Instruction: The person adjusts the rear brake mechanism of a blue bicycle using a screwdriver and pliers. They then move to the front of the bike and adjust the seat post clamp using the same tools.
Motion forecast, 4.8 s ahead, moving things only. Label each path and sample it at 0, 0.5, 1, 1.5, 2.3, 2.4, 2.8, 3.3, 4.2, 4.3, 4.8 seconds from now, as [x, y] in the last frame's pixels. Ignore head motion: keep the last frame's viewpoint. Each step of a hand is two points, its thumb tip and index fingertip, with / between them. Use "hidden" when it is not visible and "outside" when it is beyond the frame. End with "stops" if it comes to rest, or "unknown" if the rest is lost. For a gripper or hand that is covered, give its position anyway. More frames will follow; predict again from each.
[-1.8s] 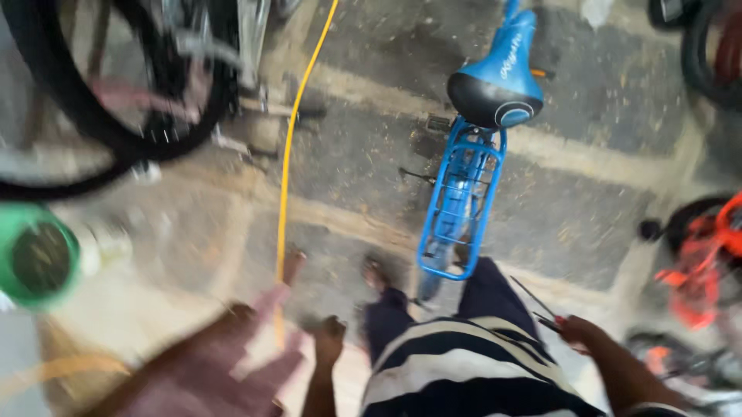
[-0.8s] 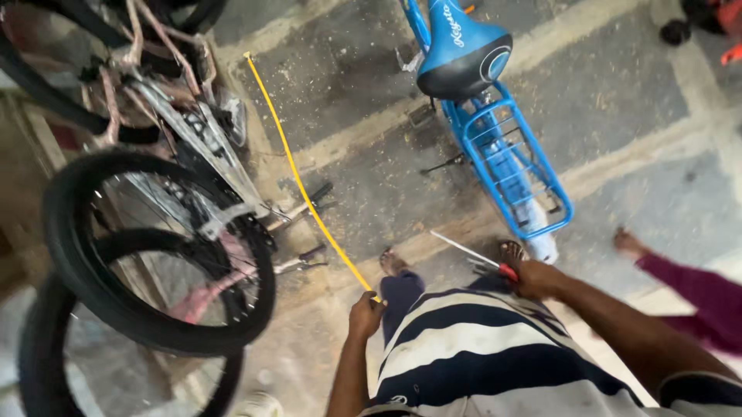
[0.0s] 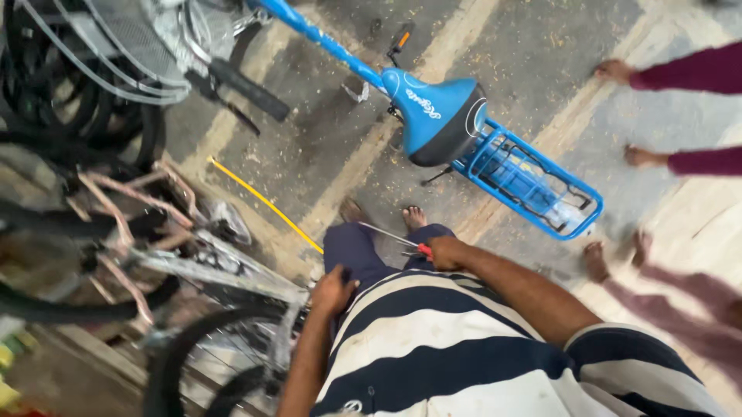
red-handled pliers: [422, 255] [381, 255] [323, 258] [395, 187] [400, 175] [401, 174] [407, 171] [407, 171] [445, 193] [448, 194] [455, 195]
long red-handled screwdriver: [400, 240] [365, 234] [313, 233] [353, 203] [404, 165] [405, 167] [414, 173] [398, 185] stops
yellow air hose: [272, 208] [435, 301] [437, 287] stops
left hand: [364, 278]/[348, 264] [287, 232]/[295, 232] [301, 187]/[307, 181] [411, 126]/[413, 122] [442, 115]/[446, 110] [441, 114]/[444, 109] [439, 112]/[440, 107] [439, 112]/[445, 105] [439, 113]/[440, 109] stops
right hand: [421, 264]/[422, 250] [369, 267]/[375, 253] [327, 269]/[330, 260] [384, 179]/[386, 172] [399, 170]/[407, 166] [402, 172]/[411, 170] [405, 172]/[414, 166] [399, 167]/[405, 166] [436, 205]/[440, 194] [443, 206]/[449, 192] [449, 201]/[453, 189]

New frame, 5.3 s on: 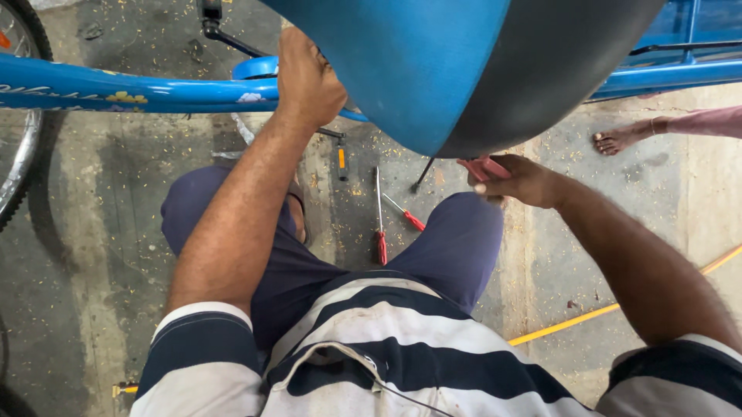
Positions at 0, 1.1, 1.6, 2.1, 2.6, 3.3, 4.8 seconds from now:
red-handled pliers: [479, 167] [477, 171] [492, 141] [486, 137] [494, 157] [511, 178] [480, 149]
left hand: [354, 46]/[356, 47] [360, 55]/[346, 24] [359, 51]/[350, 27] [360, 49]/[352, 46] [415, 131]/[392, 95] [440, 119]/[433, 109] [431, 125]/[416, 103]
right hand: [473, 190]/[468, 178] [476, 196]/[470, 165] [496, 186]/[482, 150] [502, 187]/[495, 148] [509, 192]/[521, 181] [537, 210]/[530, 174] [500, 176]/[532, 171]

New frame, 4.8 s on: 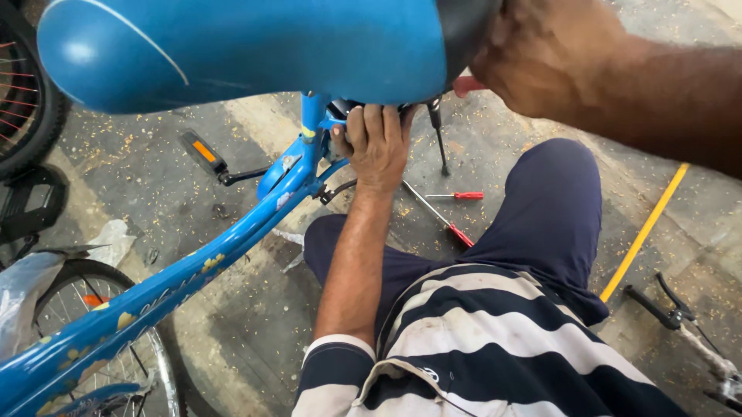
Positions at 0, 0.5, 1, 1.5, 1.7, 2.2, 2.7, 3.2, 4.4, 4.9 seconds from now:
red-handled pliers: [461, 85] [457, 82] [457, 80] [464, 74] [479, 84] [504, 167] [472, 75] [462, 80] [460, 84] [455, 86]
right hand: [495, 87]/[514, 62] [498, 82]/[515, 66] [499, 91]/[519, 74] [529, 71]/[533, 61] [517, 107]/[532, 98] [511, 224]/[493, 208] [504, 94]/[515, 56] [496, 83]/[495, 45] [502, 87]/[519, 78] [504, 100]/[500, 82]

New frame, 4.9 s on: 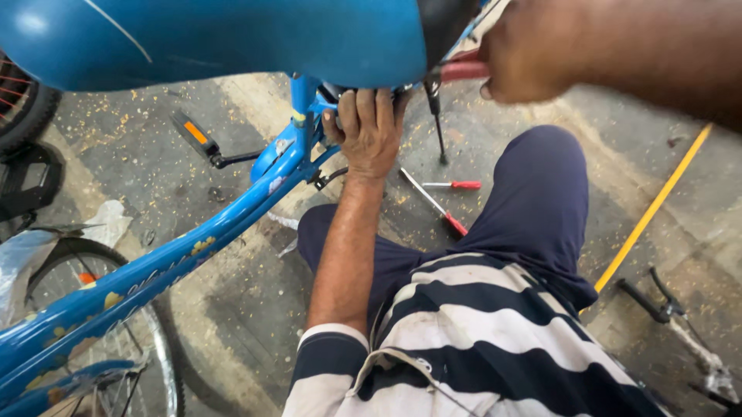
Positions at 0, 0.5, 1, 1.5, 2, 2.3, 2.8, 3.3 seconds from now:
red-handled pliers: [452, 70] [460, 51] [454, 63] [454, 64] [456, 67] [458, 61] [455, 63] [449, 67]
right hand: [502, 85]/[500, 66] [492, 43]/[517, 31] [485, 64]/[483, 66] [483, 66]/[500, 39] [518, 55]/[519, 23] [491, 62]/[494, 50] [505, 58]/[512, 52] [500, 71]/[488, 55]

